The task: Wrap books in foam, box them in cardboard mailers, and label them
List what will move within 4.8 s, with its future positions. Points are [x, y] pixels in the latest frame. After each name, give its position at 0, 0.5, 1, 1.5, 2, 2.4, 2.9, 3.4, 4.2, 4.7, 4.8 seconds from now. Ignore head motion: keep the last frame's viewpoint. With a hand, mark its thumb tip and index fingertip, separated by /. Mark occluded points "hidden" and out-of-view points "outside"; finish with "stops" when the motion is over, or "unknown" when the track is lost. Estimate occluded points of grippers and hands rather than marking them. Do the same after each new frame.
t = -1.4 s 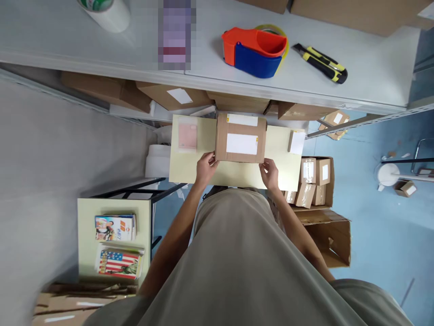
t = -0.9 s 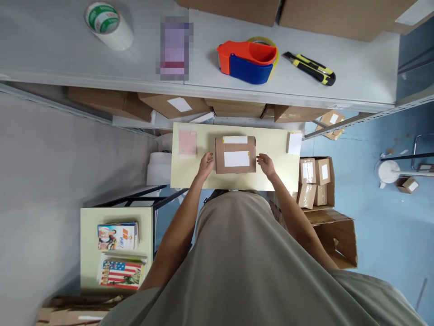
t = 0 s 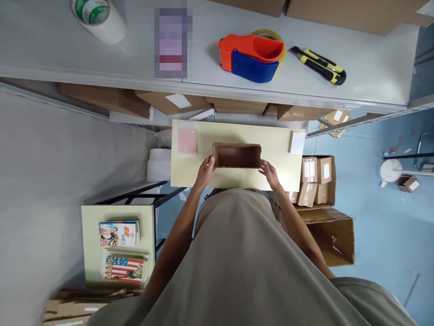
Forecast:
pink book in foam wrap: [187, 140] [187, 140] [187, 140] [188, 139] [188, 140] [196, 143] [232, 157] [238, 164] [235, 158] stops
left hand: [214, 156]/[215, 155] [213, 157]/[213, 157] [204, 153]/[206, 151] [189, 153]/[186, 148] [184, 150]/[185, 149] [175, 152]/[185, 148] [221, 156]/[226, 154] [230, 164]/[237, 161] [218, 155]/[214, 156] [223, 157]/[215, 156] [222, 156]/[214, 156]
right hand: [265, 159]/[259, 160] [260, 158]/[261, 162] [258, 151]/[265, 148] [191, 151]/[193, 148] [184, 148]/[186, 146] [185, 157]/[196, 149] [244, 157]/[239, 142] [250, 164]/[245, 165] [256, 159]/[260, 163] [252, 159]/[259, 162] [252, 159]/[259, 163]

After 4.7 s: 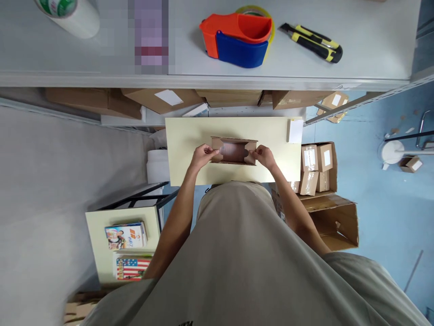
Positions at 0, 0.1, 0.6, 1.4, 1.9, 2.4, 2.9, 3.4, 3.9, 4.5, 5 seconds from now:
orange and blue tape dispenser: [237, 38] [237, 38] [237, 38] [237, 38] [237, 38] [237, 38] [237, 38] [237, 38] [229, 91] [221, 144] [208, 166]
left hand: [219, 152]/[211, 152] [219, 151]/[211, 152] [215, 151]/[209, 150] [219, 155]/[217, 147] [216, 153]/[213, 148] [218, 154]/[213, 149] [217, 151]/[214, 150] [214, 136]/[212, 130] [227, 70]/[229, 55] [218, 162]/[216, 161] [193, 164]/[192, 155]

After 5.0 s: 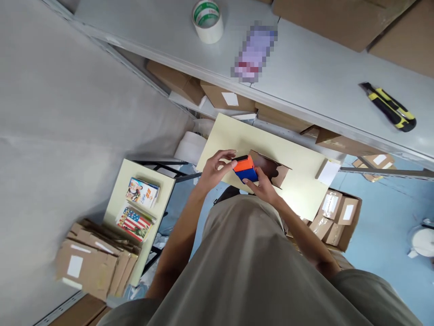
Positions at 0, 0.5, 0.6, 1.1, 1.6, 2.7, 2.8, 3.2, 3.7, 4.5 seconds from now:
orange and blue tape dispenser: [245, 168] [258, 177] [258, 177] [281, 176] [268, 173] [259, 175] [259, 173] [257, 170] [267, 170] [301, 181]
left hand: [237, 163]/[237, 154] [251, 163]/[247, 164] [251, 163]/[249, 163] [239, 151]/[238, 153] unknown
right hand: [242, 179]/[248, 174] [257, 186]/[263, 184] [258, 183]/[265, 185] [272, 178]/[293, 189] [256, 174]/[276, 188] [250, 174]/[266, 182] [250, 173]/[264, 180] [249, 172]/[263, 175] [255, 171]/[271, 171] [290, 183]/[301, 188]

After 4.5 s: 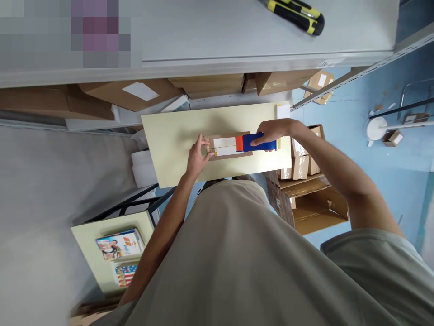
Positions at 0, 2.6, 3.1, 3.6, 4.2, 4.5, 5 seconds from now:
small cardboard mailer box: [229, 146] [198, 138] [193, 139] stops
orange and blue tape dispenser: [257, 142] hidden [222, 162] [229, 168] [243, 165] [249, 158] [245, 145]
left hand: [212, 153]/[202, 131] [189, 155]/[186, 151] [192, 170]/[190, 160] [211, 178]/[211, 172] [228, 172]/[228, 173] [224, 168]/[224, 168] [214, 156]/[214, 157]

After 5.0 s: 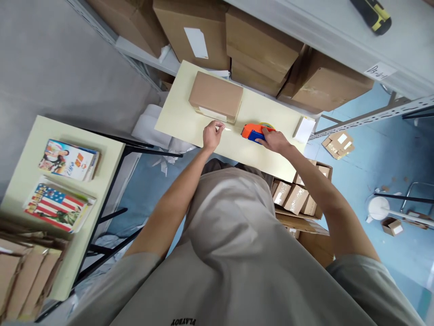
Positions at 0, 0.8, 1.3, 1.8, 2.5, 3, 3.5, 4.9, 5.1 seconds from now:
small cardboard mailer box: [216, 97] [216, 97] [216, 97] [218, 97] [221, 97] [228, 100] [219, 114] stops
orange and blue tape dispenser: [258, 132] [253, 127] [252, 127] [251, 134] [247, 145] [257, 124] hidden [234, 148] [259, 141]
left hand: [223, 125]/[223, 127] [220, 117]/[219, 121] [220, 113]/[216, 113] unknown
right hand: [256, 139]/[262, 131] [248, 133]/[257, 127] [247, 131]/[256, 126] [245, 137]/[250, 133] [247, 150]/[250, 145] [258, 128]/[260, 122] unknown

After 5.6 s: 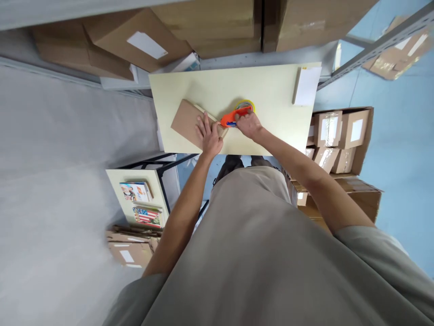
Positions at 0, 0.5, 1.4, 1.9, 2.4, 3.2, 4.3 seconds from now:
small cardboard mailer box: [197, 126] [186, 128] [180, 137] [181, 131] [207, 112] [236, 111] [249, 90]
orange and blue tape dispenser: [237, 115] [228, 90] outside outside stops
left hand: [222, 138]/[221, 123] [225, 127]/[208, 101] [170, 51]/[154, 12] [183, 93]/[184, 101] [194, 106]/[196, 106] [218, 116]/[216, 119] [263, 102]/[264, 89]
right hand: [235, 121]/[237, 116] [218, 97]/[231, 92] outside [228, 129]/[224, 133] [251, 110]/[247, 111] [253, 112]/[258, 109] [288, 91]/[301, 63]

